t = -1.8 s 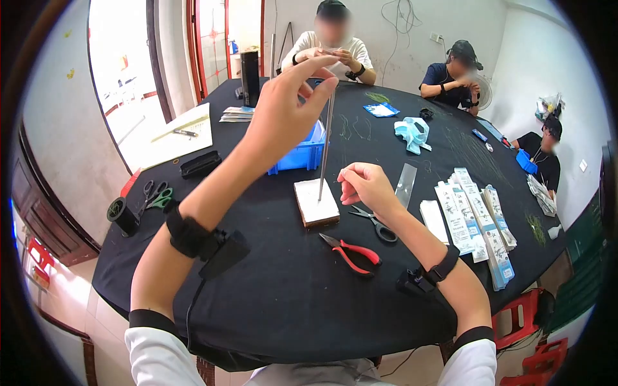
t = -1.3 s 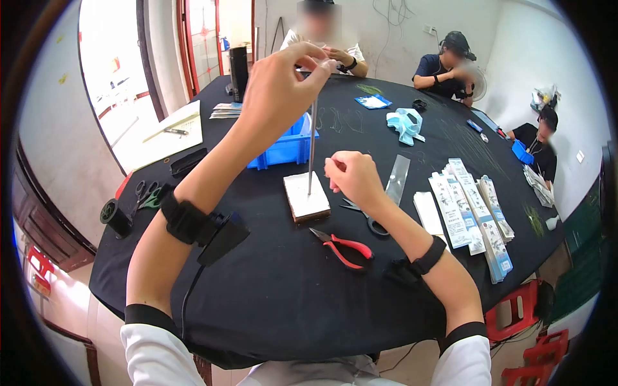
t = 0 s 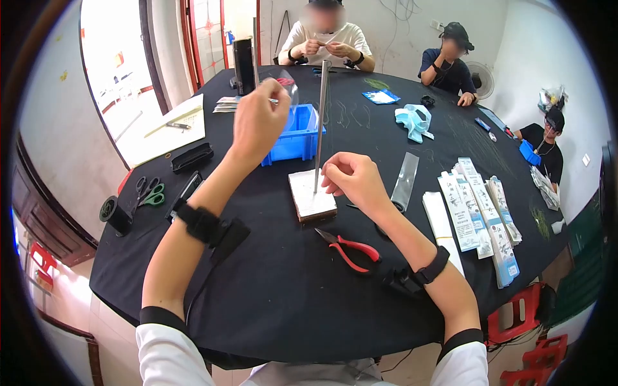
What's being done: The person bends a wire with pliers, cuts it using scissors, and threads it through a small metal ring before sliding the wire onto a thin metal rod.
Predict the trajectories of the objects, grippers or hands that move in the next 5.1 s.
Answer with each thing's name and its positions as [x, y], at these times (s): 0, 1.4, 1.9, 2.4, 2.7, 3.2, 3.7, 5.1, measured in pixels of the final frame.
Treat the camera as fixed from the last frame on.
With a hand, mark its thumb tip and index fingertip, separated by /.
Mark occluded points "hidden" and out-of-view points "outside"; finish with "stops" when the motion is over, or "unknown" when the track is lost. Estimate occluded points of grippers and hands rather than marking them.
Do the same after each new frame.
long clear plastic sleeve: [288, 87] [277, 93] [321, 47] [317, 41] [318, 42] [318, 39] [318, 32] [319, 38]
left hand: [283, 92]/[279, 95] [289, 114]/[283, 129] [316, 50]/[315, 59] [324, 59]/[323, 64] [322, 55]/[319, 62] [326, 46]/[319, 53] [330, 34]/[316, 51] [328, 42]/[322, 55]
right hand: [329, 169]/[326, 176] [326, 171]/[310, 173] stops

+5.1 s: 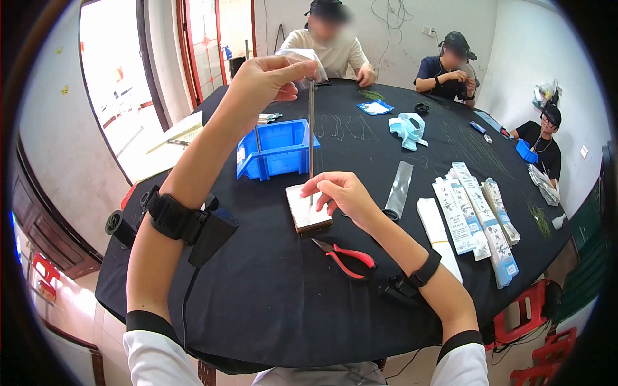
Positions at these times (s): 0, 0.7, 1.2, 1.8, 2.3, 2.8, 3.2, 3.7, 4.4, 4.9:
long clear plastic sleeve: [305, 59] [298, 63] [298, 63] [301, 68] [317, 91] [318, 119] [324, 125] stops
left hand: [312, 63]/[309, 75] [311, 62]/[298, 79] [306, 62]/[294, 81] [299, 67]/[300, 81] [322, 135]/[318, 134] [321, 166]/[321, 168] [320, 178]/[319, 177] [322, 185]/[321, 185] [321, 187]/[320, 188] [321, 196]/[320, 192]
right hand: [321, 184]/[305, 190] [321, 185]/[306, 191] [321, 186]/[306, 192] [321, 183]/[305, 190] [316, 180]/[305, 189] [316, 175]/[307, 189] [317, 195]/[312, 203] [344, 120]/[340, 125] [316, 82]/[314, 82] [313, 71]/[311, 69]

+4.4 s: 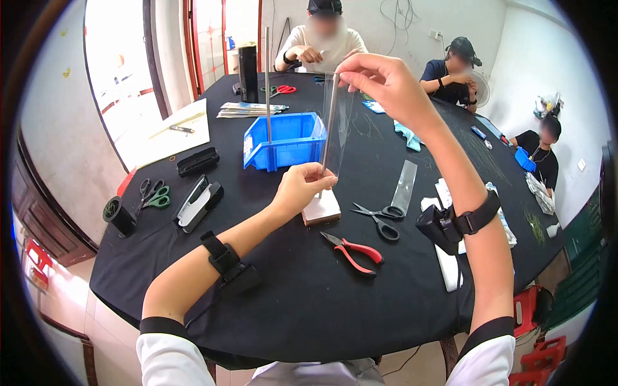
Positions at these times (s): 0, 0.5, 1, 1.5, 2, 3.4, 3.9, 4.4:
long clear plastic sleeve: [337, 124] [335, 123] [377, 43] [456, 147] [409, 182] [405, 167] stops
left hand: [333, 181]/[330, 182] [332, 190]/[330, 186] [331, 190]/[330, 188] [330, 189]/[331, 186] [333, 192]/[330, 184] [318, 193]/[316, 186] [306, 189]/[308, 180] [306, 191]/[307, 180]
right hand: [343, 76]/[339, 76] [341, 65]/[338, 62] outside [479, 174]/[478, 169] [417, 199]/[419, 192] [413, 181]/[421, 187] [393, 135]/[395, 138] [382, 136]/[389, 133]

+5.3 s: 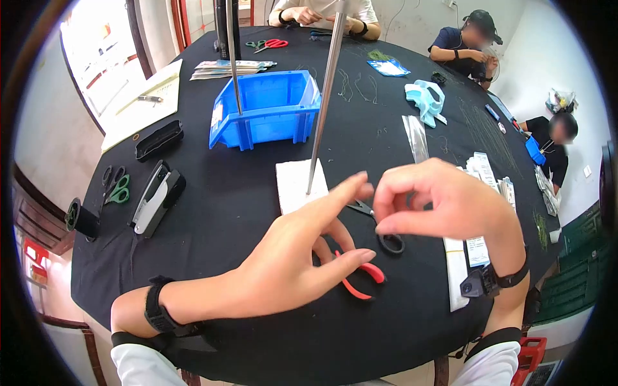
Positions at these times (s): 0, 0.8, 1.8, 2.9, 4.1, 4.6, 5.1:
thin green wire with small metal hook: hidden [340, 239] [345, 252] [333, 259] [305, 196] [306, 211] [334, 266]
left hand: [362, 249]/[370, 213] [327, 234]/[331, 244] [332, 251]/[344, 274] [327, 262]/[337, 265] [290, 201]/[314, 215] [296, 215]/[312, 229] [326, 267]/[334, 279]
right hand: [383, 229]/[388, 226] [350, 244]/[341, 249] [369, 255]/[363, 244] [350, 264]/[350, 254] [293, 302]/[283, 303] [310, 288]/[307, 252] [347, 266]/[343, 255]

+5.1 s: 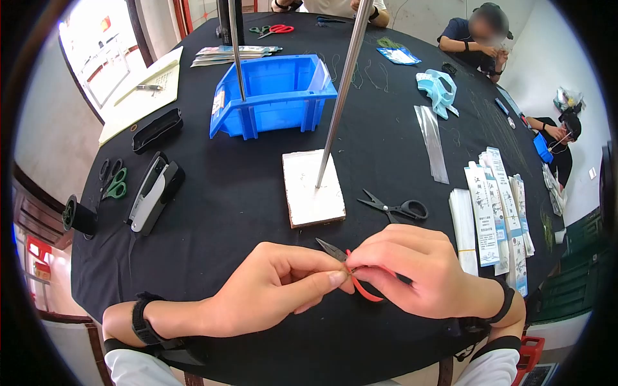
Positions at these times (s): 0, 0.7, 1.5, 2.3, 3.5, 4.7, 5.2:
red-handled needle-nose pliers: [353, 268] [353, 268] [354, 264] [364, 232] [357, 238] [361, 243] [364, 240]
thin green wire with small metal hook: [350, 273] [344, 276] [321, 236] [316, 226] [316, 219] [318, 232] [314, 229]
left hand: [341, 274]/[349, 286] [340, 278]/[346, 288] [314, 237]/[325, 248] [307, 231]/[321, 239] [301, 229]/[307, 225] [304, 236]/[311, 241] [303, 228]/[306, 230]
right hand: [362, 272]/[360, 262] [363, 271]/[357, 264] [356, 294]/[367, 274] [370, 250]/[371, 227] [369, 251]/[376, 237] [355, 260]/[375, 250] [358, 255]/[379, 245]

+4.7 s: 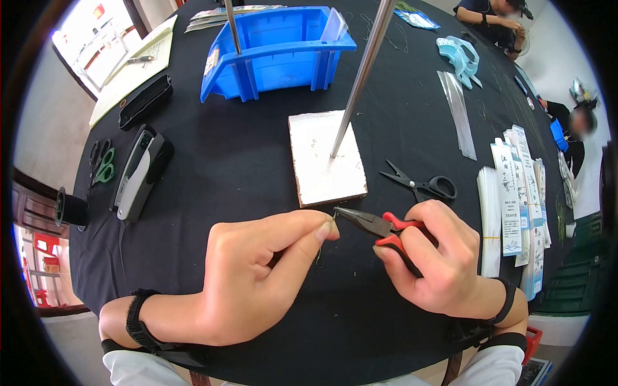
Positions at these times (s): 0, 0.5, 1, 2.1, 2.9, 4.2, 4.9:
red-handled needle-nose pliers: [388, 231] [392, 228] [388, 228] [379, 238] [377, 248] [387, 265] [382, 277]
thin green wire with small metal hook: [334, 217] [330, 213] [331, 215] [334, 213] [336, 217] [344, 233] [344, 265]
left hand: [317, 226]/[327, 231] [316, 215]/[319, 215] [321, 220]/[328, 222] [316, 223]/[318, 219] [321, 231]/[321, 225] [332, 248]/[339, 213] [340, 282]/[350, 247]
right hand: [379, 251]/[404, 241] [383, 245]/[410, 235] [392, 241]/[408, 234] [381, 258]/[368, 255] [378, 272]/[373, 273] [388, 289]/[391, 302] [383, 306]/[377, 306]

